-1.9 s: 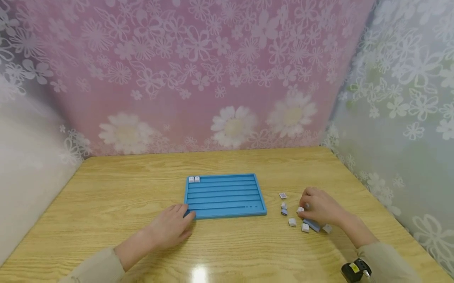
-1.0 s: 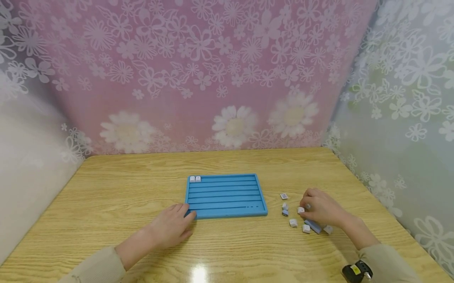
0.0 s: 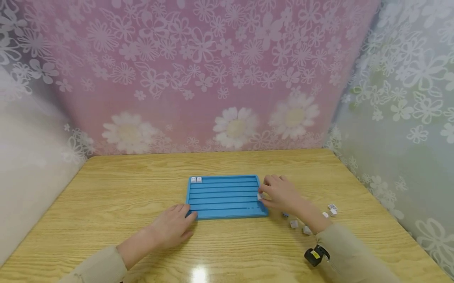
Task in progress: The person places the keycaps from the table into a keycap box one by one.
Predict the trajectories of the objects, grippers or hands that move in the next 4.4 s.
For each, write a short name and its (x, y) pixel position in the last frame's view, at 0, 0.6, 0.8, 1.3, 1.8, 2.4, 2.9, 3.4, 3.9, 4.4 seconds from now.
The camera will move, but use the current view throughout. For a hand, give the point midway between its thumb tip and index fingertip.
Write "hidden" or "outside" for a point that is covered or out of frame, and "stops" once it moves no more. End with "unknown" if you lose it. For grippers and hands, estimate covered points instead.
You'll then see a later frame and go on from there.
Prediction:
white keycap: (260, 197) (234, 186) (228, 183) (216, 178) (208, 178) (206, 180) stops
right hand: (264, 197) (239, 187) (233, 183) (221, 179) (214, 178) (211, 180) stops

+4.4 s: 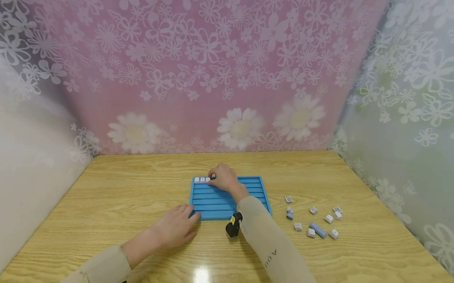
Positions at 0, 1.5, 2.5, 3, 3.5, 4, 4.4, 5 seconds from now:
right hand: (213, 180) (260, 179) (303, 194) (318, 208) stops

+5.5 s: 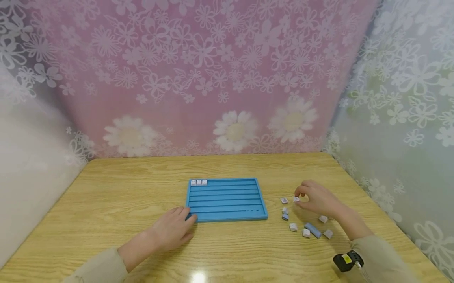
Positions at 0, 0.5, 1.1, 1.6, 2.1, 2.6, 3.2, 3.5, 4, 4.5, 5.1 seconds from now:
white keycap: (296, 199) (272, 189) (247, 182) (230, 181) (222, 179) (214, 180) stops
right hand: (300, 201) (277, 191) (252, 184) (235, 182) (226, 179) (218, 180) stops

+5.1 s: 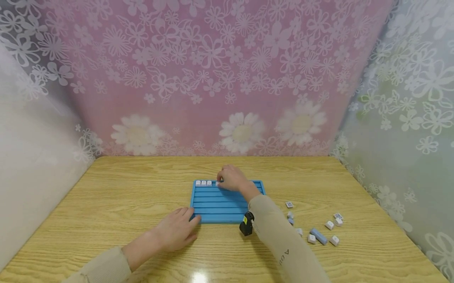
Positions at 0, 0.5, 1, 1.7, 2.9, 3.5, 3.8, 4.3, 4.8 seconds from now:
right hand: (222, 184) (219, 183) (225, 181) (259, 184) (294, 204) (290, 202) stops

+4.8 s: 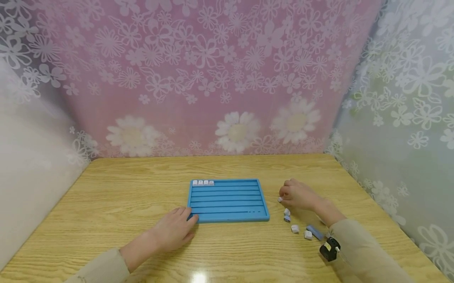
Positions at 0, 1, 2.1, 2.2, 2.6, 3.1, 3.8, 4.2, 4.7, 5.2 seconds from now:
white keycap: (280, 199) (280, 199) (278, 198) (278, 198) (278, 197) (272, 190) (253, 186) (244, 185) (232, 182) (224, 181)
right hand: (285, 199) (284, 198) (283, 199) (282, 199) (282, 198) (276, 191) (257, 186) (249, 186) (236, 183) (227, 181)

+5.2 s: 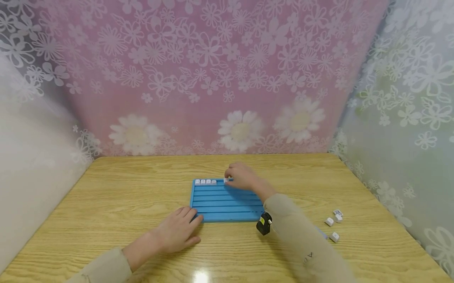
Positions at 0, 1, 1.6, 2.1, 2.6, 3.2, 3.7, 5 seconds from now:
right hand: (230, 181) (226, 182) (227, 182) (226, 183) (226, 183) (242, 181) (279, 187) (297, 212)

